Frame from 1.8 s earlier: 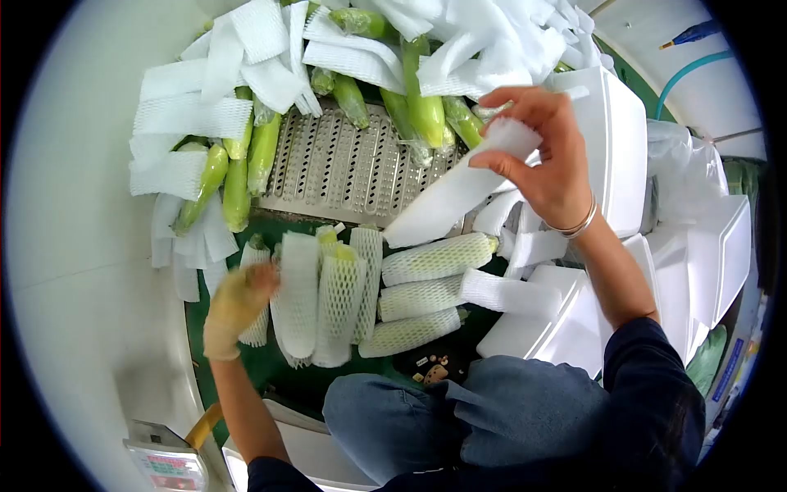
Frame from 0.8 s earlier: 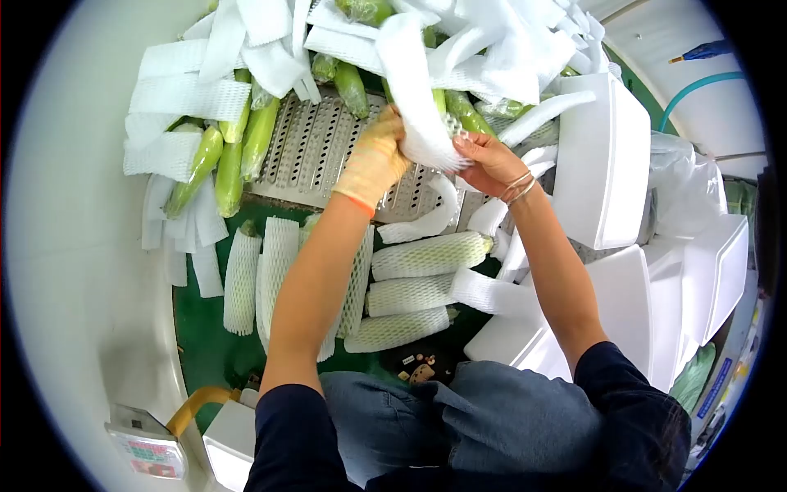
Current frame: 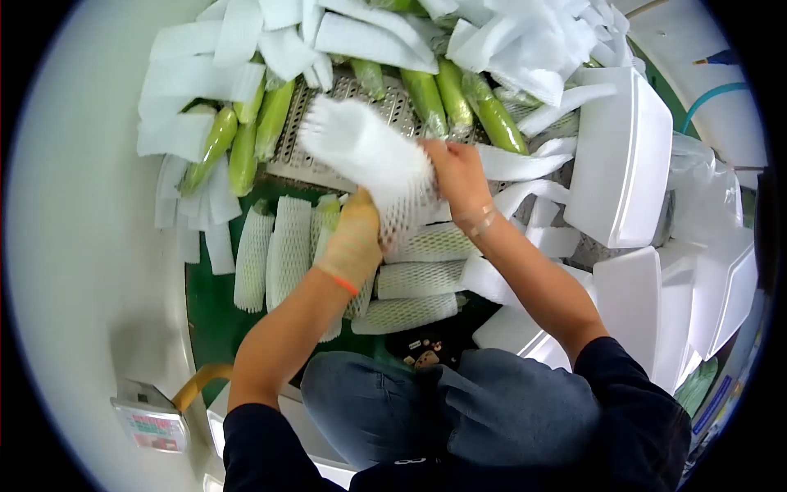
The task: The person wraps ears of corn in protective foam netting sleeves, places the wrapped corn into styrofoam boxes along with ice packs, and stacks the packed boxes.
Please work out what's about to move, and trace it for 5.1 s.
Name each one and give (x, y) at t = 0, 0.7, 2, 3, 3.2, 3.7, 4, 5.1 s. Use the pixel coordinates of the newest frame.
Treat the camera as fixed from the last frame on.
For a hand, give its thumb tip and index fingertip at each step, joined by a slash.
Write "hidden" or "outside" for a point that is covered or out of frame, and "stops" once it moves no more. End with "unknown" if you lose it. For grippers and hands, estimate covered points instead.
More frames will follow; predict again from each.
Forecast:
white foam net sleeve: (371, 166) (433, 186) (270, 440) (270, 440) (270, 440) hidden hidden hidden
green ear of corn: (387, 191) (410, 177) (266, 438) (266, 438) (266, 438) hidden hidden hidden
corn in white foam netting: (289, 248) (279, 254) (272, 441) (272, 441) (272, 441) hidden hidden hidden
yellow-tipped corn in foam netting: (327, 240) (327, 240) (327, 240) (316, 301) (279, 466) (253, 475) (251, 480) (258, 439)
pair of corn ears in foam netting: hidden hidden (210, 383) (280, 337) (269, 476) (270, 480) (264, 488) (277, 463)
left hand: (378, 176)/(401, 171) (276, 247)/(249, 237) (270, 488)/(236, 490) (270, 352)/(273, 327) outside/(265, 466) (262, 476)/(247, 484) outside (318, 477)/(306, 485)
right hand: (423, 144)/(423, 170) (421, 224)/(416, 194) outside/(271, 479) (307, 311)/(304, 289) outside/(270, 443) (271, 477)/(232, 469) outside/(251, 485) (295, 467)/(282, 452)

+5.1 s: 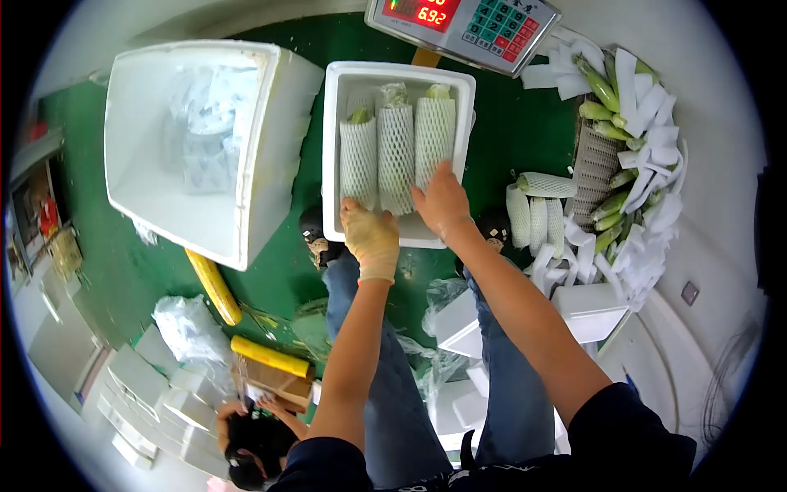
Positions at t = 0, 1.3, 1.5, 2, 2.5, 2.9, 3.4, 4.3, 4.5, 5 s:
yellow-tipped corn in foam netting: (434, 138) (548, 235) (581, 219) stops
pair of corn ears in foam netting: (378, 156) (401, 152) (401, 152) (401, 152) (401, 152) (394, 138) (381, 141) (372, 144) stops
corn in white foam netting: (537, 224) (537, 224) (537, 224) (537, 224) (539, 217) (529, 201) (436, 129) (429, 156) (435, 146) (435, 146)
white and blue ice pack: hidden hidden hidden hidden hidden hidden hidden hidden (231, 126) (247, 122)
left hand: (388, 211)/(349, 198) (441, 213)/(427, 186) (509, 247)/(508, 235) (475, 236)/(476, 236) (452, 285)/(455, 273) (438, 169)/(445, 138) (399, 172)/(385, 137) (397, 282)/(388, 265) (382, 286)/(371, 270) (322, 279)/(319, 273)
right hand: (418, 188)/(440, 171) (553, 266)/(560, 257) (523, 239)/(537, 223) (518, 234)/(532, 225) (532, 236)/(547, 228) (519, 240)/(541, 210) (481, 216)/(500, 201) (429, 112)/(427, 92) (406, 102)/(403, 75) (228, 93)/(258, 69)

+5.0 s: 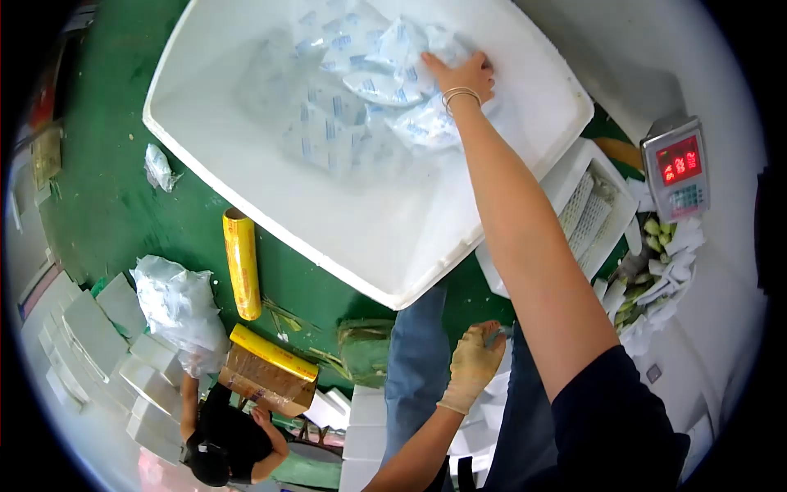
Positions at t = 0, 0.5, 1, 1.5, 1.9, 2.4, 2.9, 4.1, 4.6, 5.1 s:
pair of corn ears in foam netting: (582, 215) (582, 215) (582, 215) (576, 213) (564, 220) (560, 215) (560, 215) (560, 215) hidden hidden
white styrofoam box: (578, 219) (578, 219) (578, 219) (578, 219) (578, 219) (578, 219) (563, 226) outside outside outside
white and blue ice pack: (440, 117) (575, 168) (544, 289) (556, 289) (551, 285) (575, 298) (575, 298) (575, 298) (575, 298) hidden
left hand: (500, 336)/(491, 327) (484, 337)/(485, 328) (534, 275)/(536, 267) (588, 246)/(608, 227) (592, 239)/(611, 217) (464, 318)/(464, 306) (533, 261)/(525, 244) outside outside (549, 419)/(549, 406)
right hand: (431, 65)/(478, 65) (539, 218)/(565, 163) (545, 305)/(562, 284) (555, 296)/(559, 282) (546, 295)/(550, 276) (551, 327)/(555, 324) (573, 289)/(582, 284) outside outside (533, 420)/(529, 421)

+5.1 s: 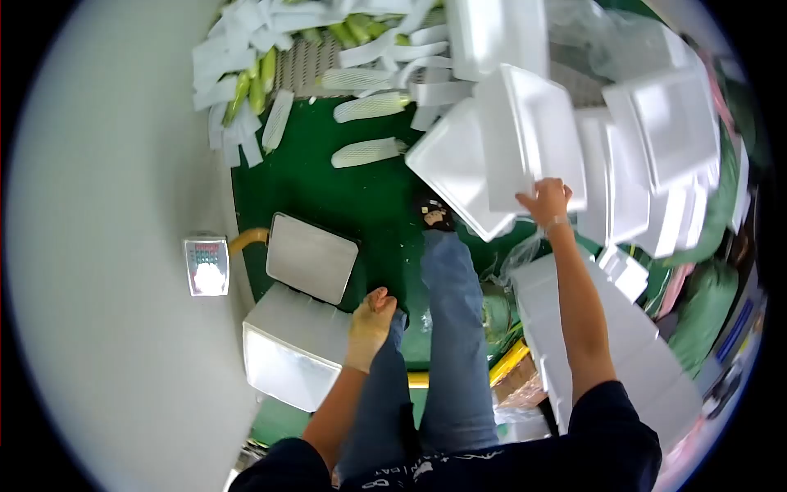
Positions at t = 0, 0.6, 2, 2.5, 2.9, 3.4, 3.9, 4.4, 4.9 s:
yellow-tipped corn in foam netting: (357, 80) (357, 80) (359, 108) (288, 262) (273, 251) hidden hidden hidden hidden
white styrofoam box: (531, 138) (309, 261) (268, 152) stops
pair of corn ears in foam netting: (369, 129) (369, 129) (348, 133) (285, 275) (291, 264) (291, 264) hidden hidden hidden
white foam net sleeve: hidden hidden hidden hidden hidden hidden (374, 53) (424, 59) (351, 66)
green ear of corn: hidden hidden hidden hidden hidden (377, 29) (377, 29) (377, 29) (351, 65)
left hand: (394, 304)/(387, 296) (309, 303)/(310, 304) (348, 137)/(351, 130) (289, 280)/(290, 277) (286, 287)/(270, 284) (303, 131)/(300, 128) (348, 44)/(354, 40) (402, 43)/(395, 49) (334, 62)/(352, 59)
right hand: (515, 200)/(533, 190) (353, 274)/(352, 264) (365, 119)/(364, 107) (284, 273)/(294, 257) (287, 252)/(272, 238) (344, 57)/(333, 56) (357, 47)/(358, 45) (421, 44)/(415, 47) (349, 49)/(354, 47)

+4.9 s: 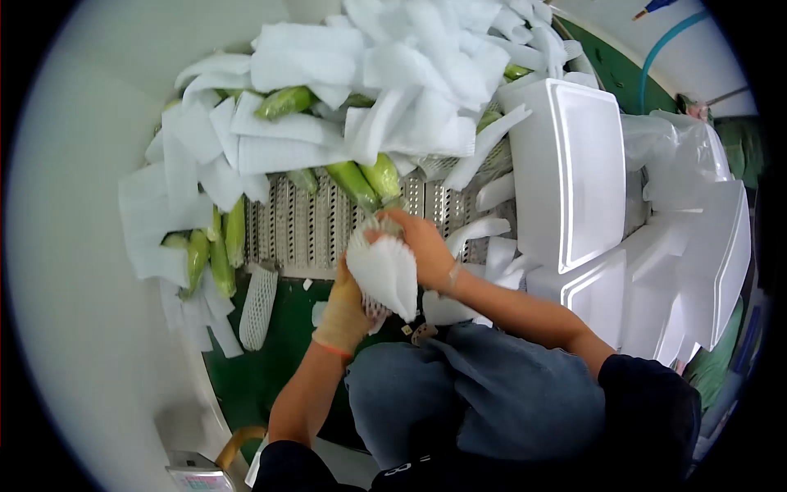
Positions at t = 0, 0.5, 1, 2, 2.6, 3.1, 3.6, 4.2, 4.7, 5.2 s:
white foam net sleeve: (384, 271) (429, 223) (298, 312) (307, 326) (293, 328) stops
green ear of corn: (381, 264) (440, 218) (297, 305) (302, 320) (291, 324) stops
bunch of white foam sleeves: (412, 111) (412, 111) (431, 51) (502, 28) stops
bent white foam sleeve: (320, 315) (320, 315) (320, 315) (320, 315) (377, 238) (436, 196) (435, 195) (435, 195) (435, 195) hidden
white foam net sleeve: hidden hidden hidden (481, 98) (511, 100) (550, 151) (318, 258) (359, 179) (349, 241) (321, 282)
green ear of corn: (382, 177) (382, 177) (382, 177) (382, 177) (382, 177) (382, 177) (382, 177) (367, 156) (359, 246) (322, 278)
left hand: (348, 254)/(378, 245) (400, 210)/(384, 191) (314, 320)/(283, 309) (321, 323)/(289, 328) (369, 249)/(369, 243) (445, 259)/(451, 250) (337, 231)/(343, 217) (363, 199)/(362, 196) (346, 231)/(348, 232) (349, 298)/(311, 282)
right hand: (379, 237)/(384, 227) (402, 225)/(399, 219) (391, 111)/(372, 81) (469, 247)/(455, 218) (507, 171)/(498, 152) (577, 191)/(594, 164) (346, 212)/(356, 204) (363, 194)/(371, 186) (368, 209)/(378, 223) (415, 201)/(394, 184)

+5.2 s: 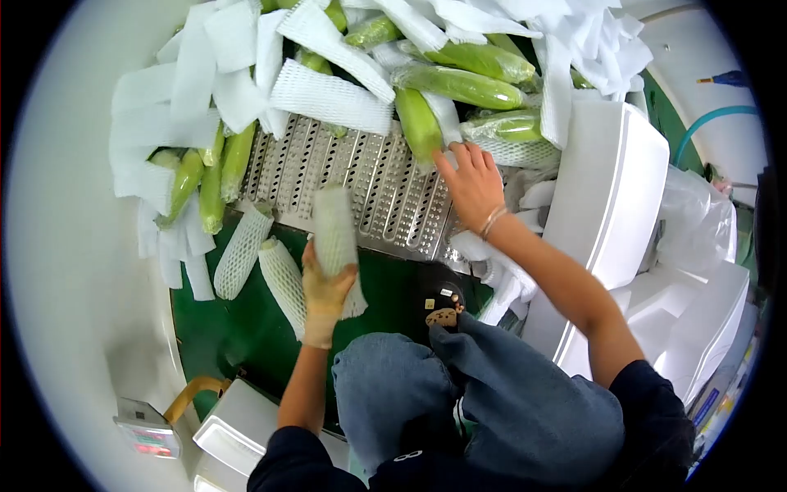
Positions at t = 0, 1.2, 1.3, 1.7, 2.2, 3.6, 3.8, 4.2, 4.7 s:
white foam net sleeve: hidden (447, 270) (463, 250) (447, 228) (405, 190) (286, 240) stops
green ear of corn: (419, 125) (419, 125) (419, 125) (418, 137) (409, 201) (285, 236) stops
white foam net sleeve: (332, 97) (332, 97) (332, 97) (332, 97) (332, 97) (363, 206) (482, 219) (553, 181) (499, 149)
left hand: (354, 267)/(313, 238) (421, 203)/(419, 193) (426, 199)/(408, 197) (417, 168)/(416, 171) (386, 195)/(380, 181) (273, 214)/(251, 195) (428, 139)/(442, 120) (549, 116)/(547, 113) (533, 105)/(510, 88)
right hand: (458, 178)/(442, 153) (442, 204)/(451, 215) (442, 183)/(444, 191) (437, 173)/(434, 174) (453, 170)/(438, 179) (350, 163)/(353, 136) (482, 160)/(472, 138) (535, 142)/(530, 133) (528, 134)/(513, 130)

